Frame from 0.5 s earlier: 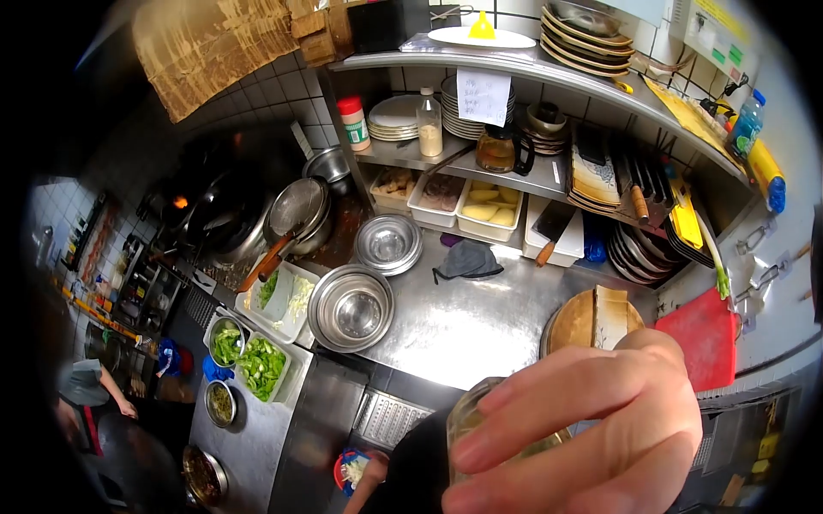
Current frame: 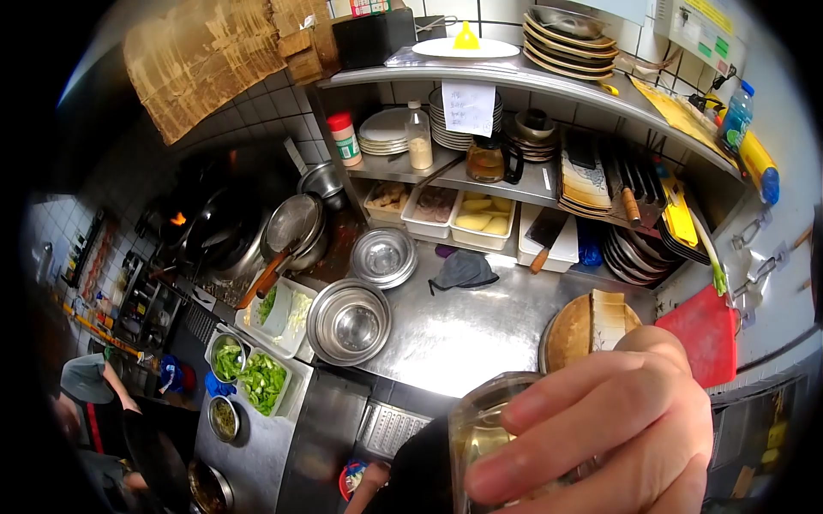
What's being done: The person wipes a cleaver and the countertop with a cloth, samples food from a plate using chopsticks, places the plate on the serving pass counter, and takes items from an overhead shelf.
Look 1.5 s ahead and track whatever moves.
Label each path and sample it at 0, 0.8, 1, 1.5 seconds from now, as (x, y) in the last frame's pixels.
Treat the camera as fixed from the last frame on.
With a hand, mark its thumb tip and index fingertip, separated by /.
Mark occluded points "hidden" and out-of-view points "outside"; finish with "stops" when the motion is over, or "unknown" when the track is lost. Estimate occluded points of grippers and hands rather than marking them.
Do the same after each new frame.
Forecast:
small clear drinking glass: (514, 443) (534, 250) (544, 207) hidden
left hand: (393, 471)/(390, 470) (396, 474)/(391, 471) (405, 481)/(402, 478) (433, 505)/(425, 506)
right hand: (514, 479)/(541, 499) (530, 283)/(541, 195) (533, 209)/(553, 173) (526, 164)/(547, 149)

